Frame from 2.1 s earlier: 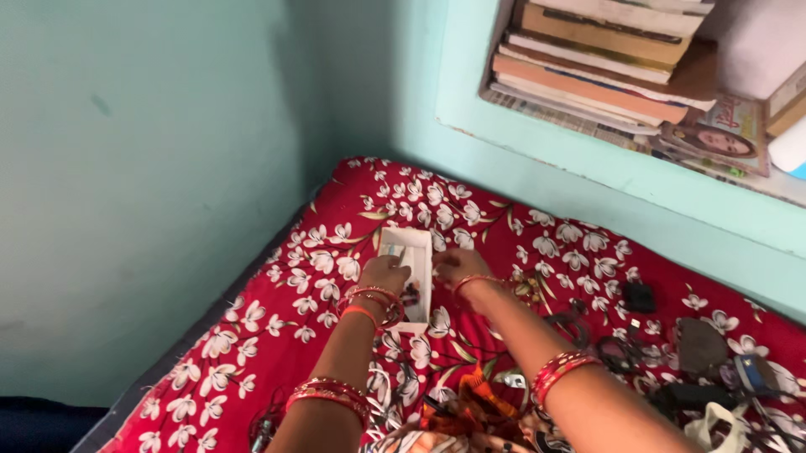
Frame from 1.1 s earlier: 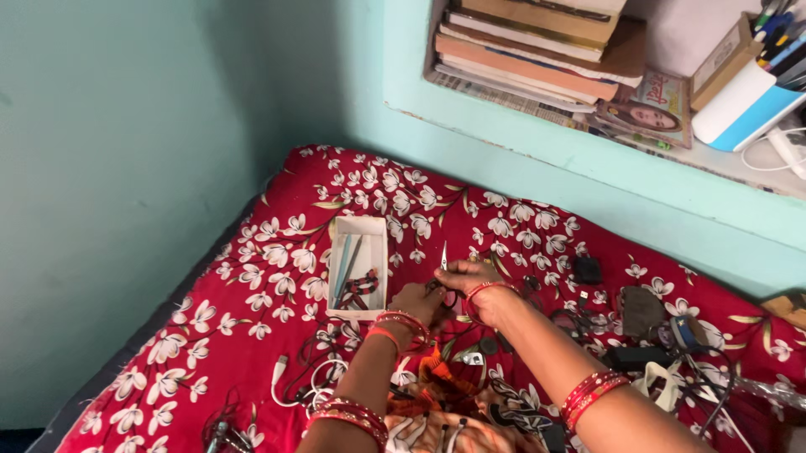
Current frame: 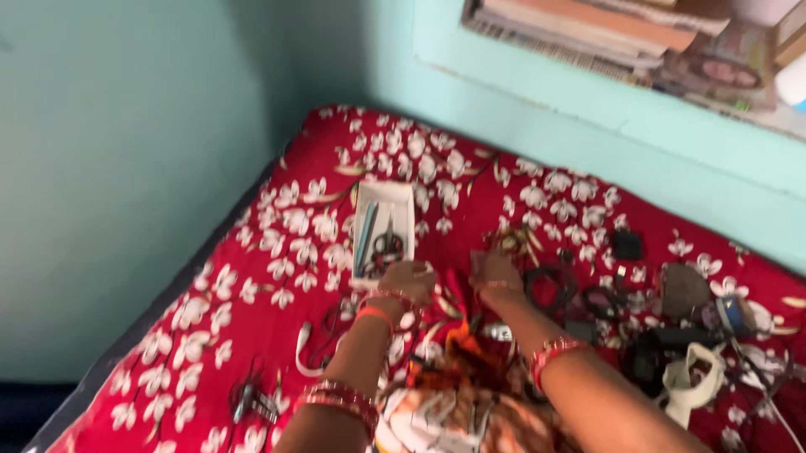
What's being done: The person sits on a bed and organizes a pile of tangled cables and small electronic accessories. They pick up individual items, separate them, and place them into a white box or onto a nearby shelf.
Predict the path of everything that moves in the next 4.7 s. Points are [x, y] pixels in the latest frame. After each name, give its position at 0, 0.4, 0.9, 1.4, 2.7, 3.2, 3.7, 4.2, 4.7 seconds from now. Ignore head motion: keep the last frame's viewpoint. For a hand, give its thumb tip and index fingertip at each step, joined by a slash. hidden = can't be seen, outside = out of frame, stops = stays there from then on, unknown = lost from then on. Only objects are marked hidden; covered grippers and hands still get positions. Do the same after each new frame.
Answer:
white cardboard box: [383, 233] [383, 233] [383, 233] [383, 233] [383, 233] [383, 233] [400, 238] [453, 253] [453, 255]
clear plastic strip: [479, 263] [385, 279] [271, 409] stops
brown bead bracelet: [514, 242] [514, 242] [514, 242] [514, 242] [409, 215] [376, 214] [448, 243] stops
left hand: [440, 278]/[428, 261] [356, 284]/[359, 288] [264, 374]/[259, 377] [404, 300]/[400, 303] [333, 229]/[341, 223] [338, 249]/[338, 243] [376, 266]/[362, 261] [441, 277]/[435, 251] [489, 301]/[492, 282]
right hand: [474, 268]/[489, 264] [391, 280]/[392, 278] [322, 352]/[317, 346] [420, 296]/[418, 299] [431, 207]/[421, 214] [391, 228]/[392, 222] [434, 248]/[441, 242] [545, 288]/[536, 285] [586, 315]/[580, 314]

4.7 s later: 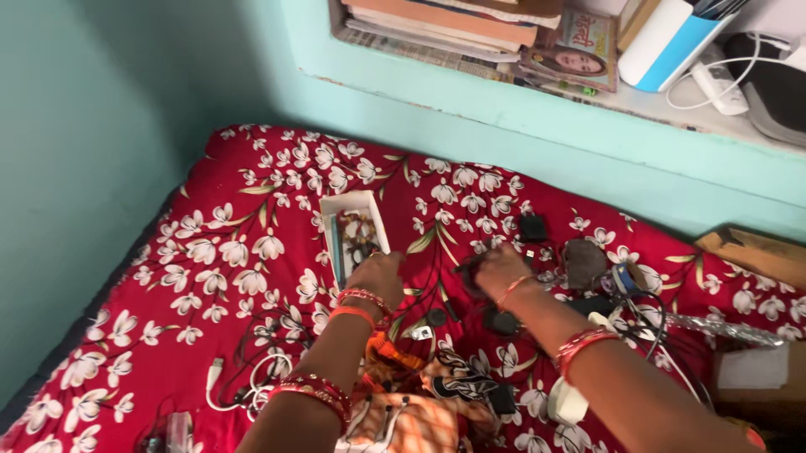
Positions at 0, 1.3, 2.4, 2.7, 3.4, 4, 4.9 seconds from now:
small silver metal piece: [419, 332] [128, 440] hidden hidden hidden hidden hidden
small black disc: [436, 317] [436, 317] [436, 317] [424, 311] [248, 348] hidden hidden
left hand: [395, 280]/[398, 260] [153, 409]/[144, 420] [384, 293]/[385, 288] [387, 306]/[390, 293] [232, 342]/[237, 348] [190, 374]/[192, 377] [351, 287]/[355, 286]
right hand: [495, 280]/[492, 280] [180, 404]/[177, 398] [439, 283]/[433, 276] [434, 326]/[425, 301] [264, 340]/[268, 348] [266, 345]/[263, 344] [467, 256]/[463, 254]

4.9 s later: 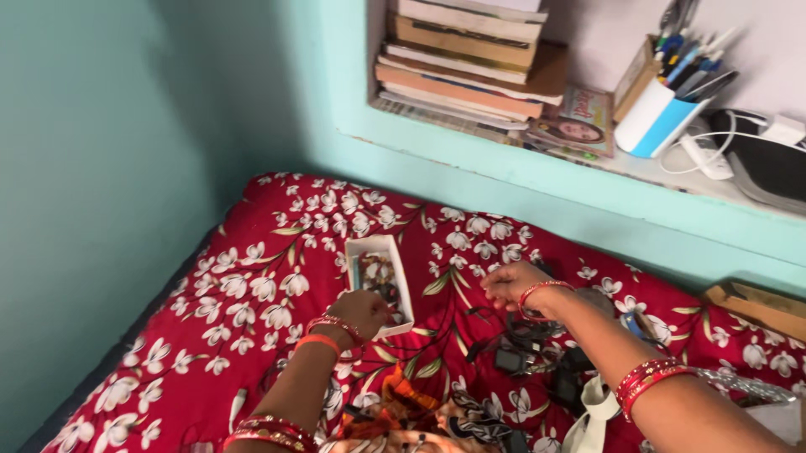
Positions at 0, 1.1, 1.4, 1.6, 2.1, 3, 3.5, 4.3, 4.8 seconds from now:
small black clip: [475, 351] [471, 345] [446, 343] [356, 366] [237, 439] hidden hidden hidden hidden
blue-faced wristwatch with grey strap: [637, 327] [637, 327] [637, 327] [637, 327] [637, 327] [637, 327] [637, 327] [672, 317] [578, 302]
left hand: [384, 314]/[386, 314] [435, 351]/[436, 344] [354, 327]/[360, 319] [285, 343]/[290, 337] [223, 419]/[222, 415] [436, 363]/[433, 350] [495, 357]/[500, 344] [582, 338]/[585, 330] [564, 294]/[555, 303]
right hand: [489, 289]/[485, 288] [477, 348]/[472, 344] [455, 347]/[449, 346] [351, 382]/[357, 367] [245, 452]/[241, 431] [440, 374]/[435, 365] [504, 350]/[503, 352] [647, 337]/[644, 329] [628, 324]/[626, 315]

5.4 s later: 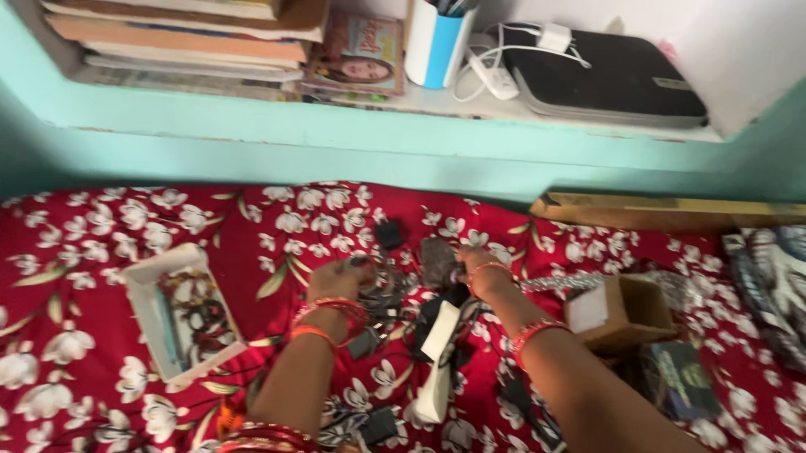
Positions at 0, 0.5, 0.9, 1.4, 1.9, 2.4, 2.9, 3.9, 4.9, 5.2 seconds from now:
blue-faced wristwatch with grey strap: [368, 273] [314, 283] [307, 283] [316, 257] [349, 268] [340, 280] [193, 302] [192, 323] stops
purple and pink wristwatch: [458, 274] [470, 284] hidden hidden hidden hidden [501, 271] [501, 271] [433, 246] [398, 248]
flat grey-brown pouch: [436, 260] [436, 260] [414, 254] [423, 252] [411, 270] [400, 296] stops
left hand: [368, 273]/[363, 269] [316, 278]/[318, 280] [307, 278]/[314, 275] [334, 252]/[336, 252] [349, 269]/[343, 269] [327, 270]/[329, 273] [190, 331]/[196, 307] [389, 261]/[386, 253] [359, 268]/[358, 262] [387, 247]/[393, 249]
right hand: [461, 276]/[461, 256] [478, 274]/[470, 273] [421, 256]/[438, 229] [426, 237]/[441, 223] [424, 275]/[434, 257] [378, 272]/[387, 263] [206, 303]/[219, 284] [452, 266]/[458, 260] [423, 237]/[420, 243] [396, 236]/[388, 242]

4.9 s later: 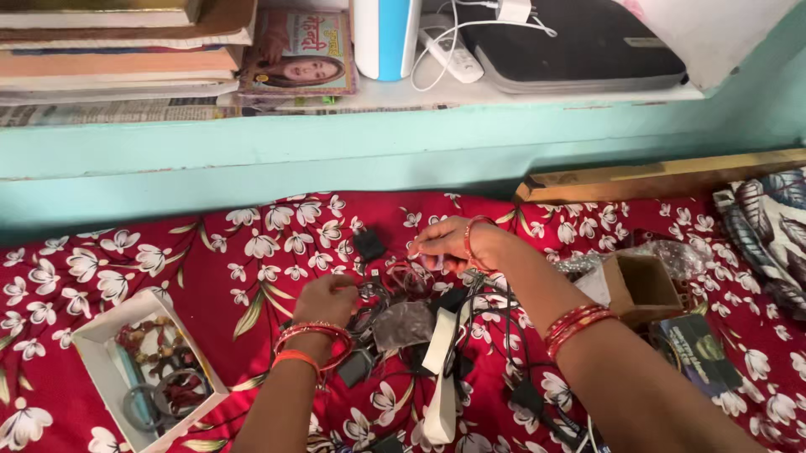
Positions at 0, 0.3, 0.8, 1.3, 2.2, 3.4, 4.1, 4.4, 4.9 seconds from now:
purple and pink wristwatch: [431, 260] [391, 272] [364, 266] [379, 306] hidden [322, 275] [205, 287] [100, 335] [103, 312]
red band: [403, 277] hidden hidden hidden hidden hidden [240, 276] [123, 319] [147, 317]
left hand: [351, 292]/[350, 284] [380, 267]/[387, 266] [368, 285]/[371, 278] [312, 278]/[311, 271] [344, 299]/[348, 288] [327, 284]/[316, 282] [219, 286]/[216, 279] [116, 310]/[122, 303] [107, 311]/[117, 292]
right hand: [419, 249]/[416, 255] [388, 254]/[380, 262] [369, 250]/[357, 254] [380, 294]/[376, 292] [407, 277]/[411, 272] [414, 279]/[410, 272] [244, 268]/[252, 271] [104, 305]/[118, 304] [169, 273]/[171, 279]

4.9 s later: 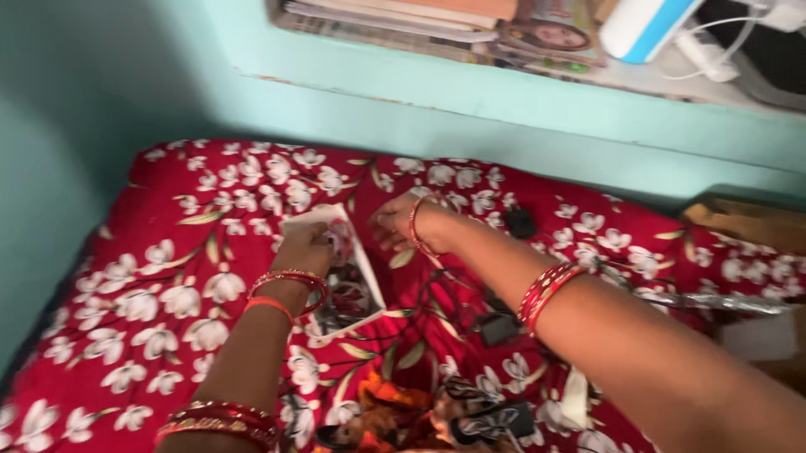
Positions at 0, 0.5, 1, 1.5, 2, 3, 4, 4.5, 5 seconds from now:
purple and pink wristwatch: [335, 242] [357, 276] [357, 276] hidden hidden hidden hidden hidden hidden
flat grey-brown pouch: [584, 325] [584, 325] [552, 298] [468, 305] [345, 271] [338, 259] [350, 286] stops
cream white strap: [576, 398] [576, 398] [576, 398] [576, 398] [576, 398] [576, 398] [576, 398] [664, 435] [651, 415]
left hand: [324, 241]/[327, 227] [475, 285]/[474, 271] [545, 327]/[526, 287] [455, 285]/[440, 268] [291, 308]/[288, 285] [358, 296]/[352, 265] [598, 357]/[593, 339] [768, 357]/[763, 322] [714, 330]/[704, 302]
right hand: [375, 222]/[370, 228] [544, 289]/[537, 277] [564, 297]/[559, 284] [458, 281]/[442, 258] [362, 260]/[370, 235] [415, 277]/[414, 272] [641, 406]/[609, 382] outside/[766, 346] outside/[773, 319]

